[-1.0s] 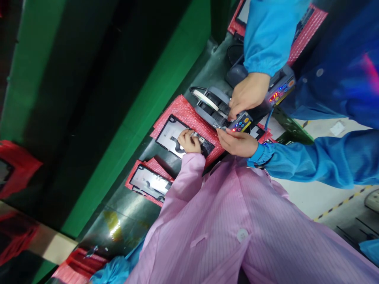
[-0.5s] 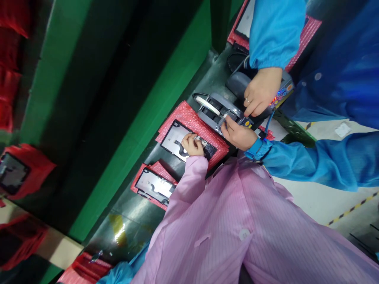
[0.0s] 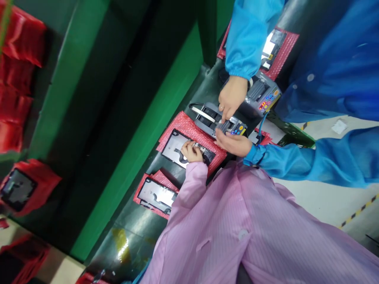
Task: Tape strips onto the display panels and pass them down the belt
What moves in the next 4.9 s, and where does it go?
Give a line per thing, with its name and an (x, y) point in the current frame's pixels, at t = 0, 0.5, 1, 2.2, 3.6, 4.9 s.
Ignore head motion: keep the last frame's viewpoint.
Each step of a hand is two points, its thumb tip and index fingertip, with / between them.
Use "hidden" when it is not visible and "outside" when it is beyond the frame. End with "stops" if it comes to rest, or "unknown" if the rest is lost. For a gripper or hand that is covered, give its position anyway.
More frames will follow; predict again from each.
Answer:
right hand: (224, 143)/(218, 151) (249, 144)/(248, 148) (243, 130)/(243, 137) (228, 136)/(224, 143) (232, 136)/(225, 143) (236, 133)/(223, 140)

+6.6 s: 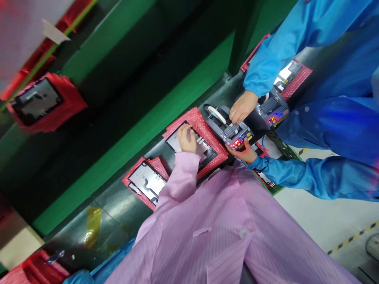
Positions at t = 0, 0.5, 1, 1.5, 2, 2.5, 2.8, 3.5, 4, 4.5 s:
right hand: (240, 140)/(227, 145) (228, 140)/(217, 141) (240, 121)/(231, 125) (218, 147)/(208, 148) (231, 136)/(223, 134) (227, 142)/(216, 141) (225, 141)/(216, 141) (222, 139)/(215, 142) (224, 140)/(215, 138) (226, 139)/(218, 138)

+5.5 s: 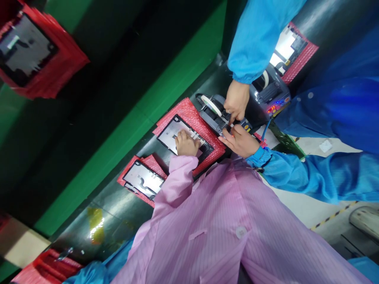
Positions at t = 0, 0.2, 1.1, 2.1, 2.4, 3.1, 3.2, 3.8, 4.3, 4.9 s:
right hand: (225, 140)/(214, 138) (225, 141)/(214, 140) (231, 138)/(221, 135) (232, 129)/(221, 139) (232, 133)/(220, 138) (238, 130)/(222, 141) (240, 129)/(223, 142) (234, 139)/(219, 140) (231, 146)/(222, 151) (235, 133)/(228, 148)

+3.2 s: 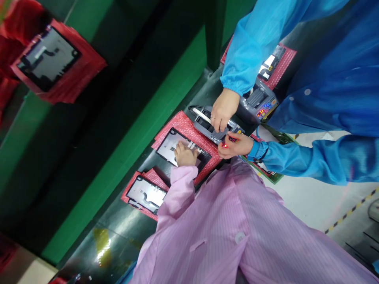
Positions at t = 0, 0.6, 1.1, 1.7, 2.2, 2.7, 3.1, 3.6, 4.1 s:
right hand: (232, 135)/(218, 149) (228, 145)/(214, 147) (226, 152)/(218, 158) (229, 139)/(225, 154) (232, 137)/(222, 147) (227, 140)/(223, 147) stops

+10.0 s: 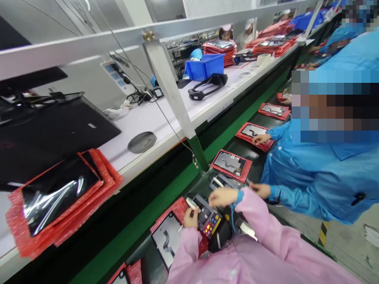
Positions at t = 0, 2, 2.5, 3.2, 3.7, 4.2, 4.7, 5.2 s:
gray tape dispenser with narrow white roll: (205, 215) (202, 211) (202, 212) (201, 210) stops
right hand: (212, 205)/(212, 206) (209, 208)/(209, 203) (207, 205)/(207, 205) (211, 208)/(210, 205) (210, 216)/(206, 213) (208, 220)/(208, 220) (211, 206)/(208, 203) (206, 206)/(207, 202)

